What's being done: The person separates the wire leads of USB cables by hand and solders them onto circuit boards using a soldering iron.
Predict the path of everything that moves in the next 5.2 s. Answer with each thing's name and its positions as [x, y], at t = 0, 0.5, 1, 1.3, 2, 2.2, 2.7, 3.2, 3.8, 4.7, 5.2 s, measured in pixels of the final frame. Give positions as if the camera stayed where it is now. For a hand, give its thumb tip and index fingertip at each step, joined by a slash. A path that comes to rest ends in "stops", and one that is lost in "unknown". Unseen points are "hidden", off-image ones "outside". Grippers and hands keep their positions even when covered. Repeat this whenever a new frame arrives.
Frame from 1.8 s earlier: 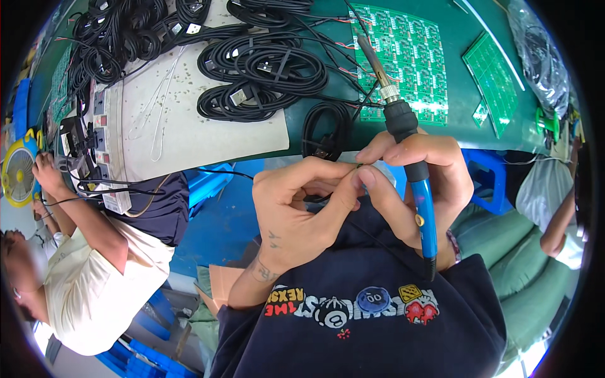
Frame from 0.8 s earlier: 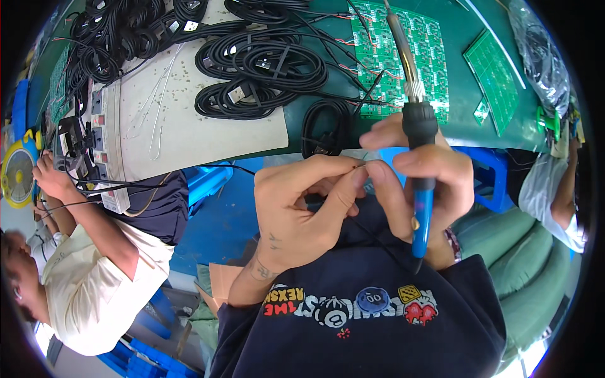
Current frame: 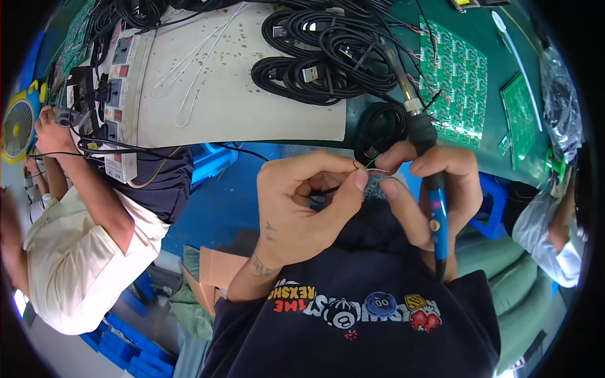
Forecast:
blue soldering iron: [424, 146] [387, 138] [279, 136] [271, 136] [262, 134] [265, 138] [421, 136] [485, 163] [513, 146] [476, 134] [476, 135]
coiled black USB cable: [354, 172] [309, 189] [237, 188] [239, 188] [238, 189] [238, 189] [323, 189] [425, 181] [435, 65] [421, 66] [421, 65]
left hand: [361, 181]/[359, 182] [327, 188]/[323, 187] [256, 179]/[251, 185] [256, 180]/[252, 186] unknown
right hand: [387, 178]/[418, 159] [359, 180]/[367, 175] [286, 170]/[256, 146] [277, 162]/[259, 124] [266, 164]/[252, 118] [275, 169]/[262, 123] [380, 189]/[389, 159] [446, 186]/[468, 183] [491, 153]/[499, 147] [473, 152]/[472, 132] [472, 155]/[473, 133]

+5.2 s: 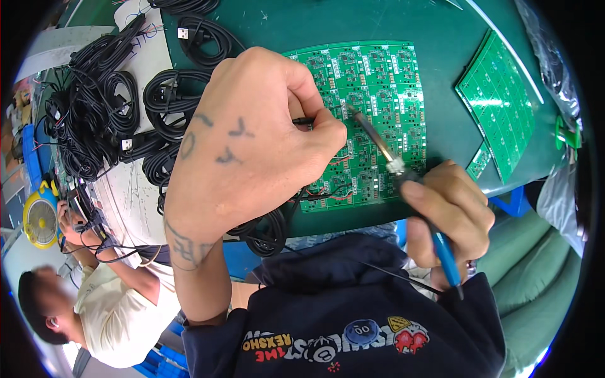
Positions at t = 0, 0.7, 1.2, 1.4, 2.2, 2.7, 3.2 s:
blue soldering iron: [406, 185] [419, 184] [412, 185] [409, 184] [406, 183] [408, 182] hidden
left hand: [312, 130]/[312, 134] [325, 123]/[323, 132] [323, 122]/[323, 130] [320, 123]/[322, 128] [324, 122]/[326, 124] [323, 122]/[325, 124] unknown
right hand: [402, 214]/[397, 187] [418, 216]/[416, 186] [408, 214]/[407, 186] [408, 213]/[403, 186] [403, 214]/[395, 189] [406, 220]/[401, 188] unknown

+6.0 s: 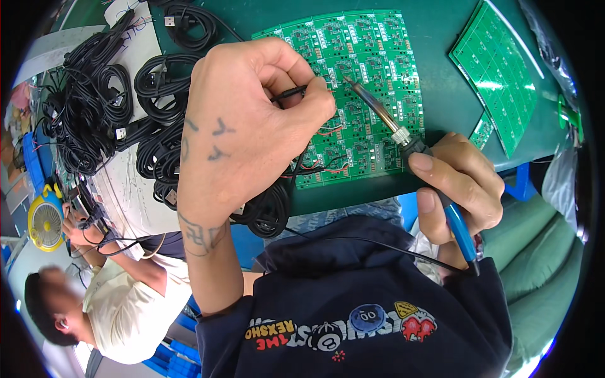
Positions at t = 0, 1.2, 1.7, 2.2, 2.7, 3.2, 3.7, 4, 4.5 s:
blue soldering iron: [416, 155] [409, 156] [405, 157] [432, 148] [439, 144] [447, 135] [444, 147] stops
coiled black USB cable: [291, 93] [292, 92] [294, 90] [296, 88] [255, 184] stops
right hand: [416, 186]/[409, 160] [409, 194]/[402, 160] [406, 194]/[398, 162] [433, 179]/[430, 142] [437, 162]/[437, 124] [443, 142]/[444, 111] [430, 148]/[428, 118] [433, 146]/[433, 117] [433, 145]/[432, 115]

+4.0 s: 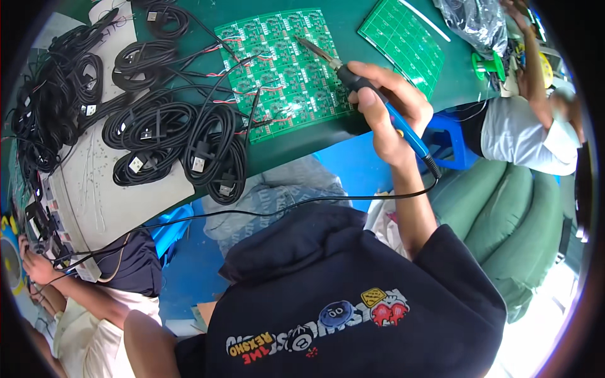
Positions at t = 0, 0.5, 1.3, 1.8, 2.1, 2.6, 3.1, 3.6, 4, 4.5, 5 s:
blue soldering iron: [364, 90] [364, 91] [373, 89] [374, 82] [373, 85] [376, 82] [344, 78] [353, 106] [357, 102] [356, 106] [361, 105]
coiled black USB cable: hidden hidden hidden [70, 130] [63, 131] [48, 180] [181, 213] [283, 198] [275, 204] [278, 195] [279, 185]
right hand: [357, 96]/[351, 72] [357, 96]/[350, 72] [371, 96]/[364, 70] [380, 90]/[371, 64] [378, 90]/[369, 65] [370, 85]/[368, 53] [315, 135]/[342, 98] [314, 160]/[339, 126] [314, 155]/[342, 121] [310, 148]/[334, 124] [315, 143]/[350, 119]

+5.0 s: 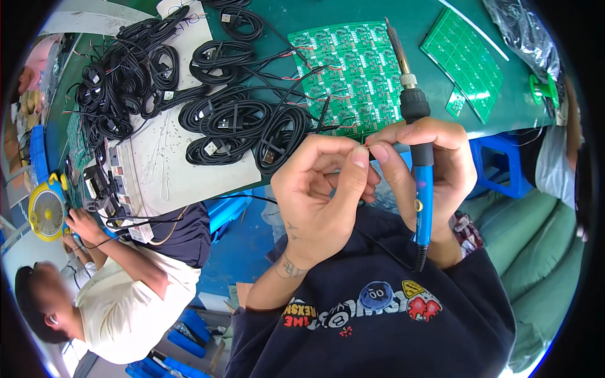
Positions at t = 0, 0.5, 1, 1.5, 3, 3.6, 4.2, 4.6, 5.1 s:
blue soldering iron: [417, 123] [423, 121] [410, 149] [409, 128] [401, 124] [405, 124] [432, 116] [448, 73] [211, 206]
coiled black USB cable: [338, 184] [339, 187] [332, 184] [331, 182] [318, 186] [321, 181] [307, 180] [287, 219] [251, 228]
left hand: [367, 161]/[361, 152] [369, 161]/[363, 155] [361, 153]/[359, 147] [360, 157]/[353, 144] [357, 164]/[355, 162] [357, 161]/[355, 159] [337, 163]/[332, 163] [304, 214]/[296, 210] [261, 223]/[261, 223]
right hand: [374, 152]/[405, 135] [374, 156]/[396, 142] [373, 168]/[384, 180] [367, 164]/[393, 152] [364, 160]/[392, 137] [361, 161]/[399, 131] [393, 139]/[422, 112] [455, 140]/[441, 79] [222, 214]/[194, 195]

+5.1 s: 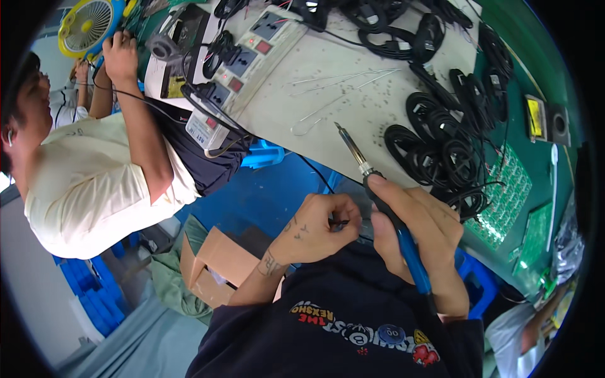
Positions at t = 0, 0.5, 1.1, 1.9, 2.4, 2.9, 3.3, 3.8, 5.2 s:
blue soldering iron: [383, 203] [369, 189] [410, 213] [528, 238] [516, 226] [510, 222] [505, 222] [511, 226] [510, 226]
coiled black USB cable: [338, 223] [335, 220] [334, 224] [500, 163] [493, 153] stops
left hand: [353, 227]/[353, 226] [347, 223]/[347, 224] [346, 228]/[346, 228] [511, 172]/[507, 171] [497, 162]/[495, 165] [496, 162]/[494, 166] [496, 162]/[493, 165] [497, 162]/[494, 165] [500, 165]/[496, 167]
right hand: [378, 215]/[379, 179] [362, 205]/[361, 167] [391, 229]/[398, 189] [506, 244]/[529, 232] [508, 235]/[516, 220] [503, 233]/[508, 218] [495, 238]/[506, 217] [499, 246]/[513, 223] [499, 245]/[511, 222]

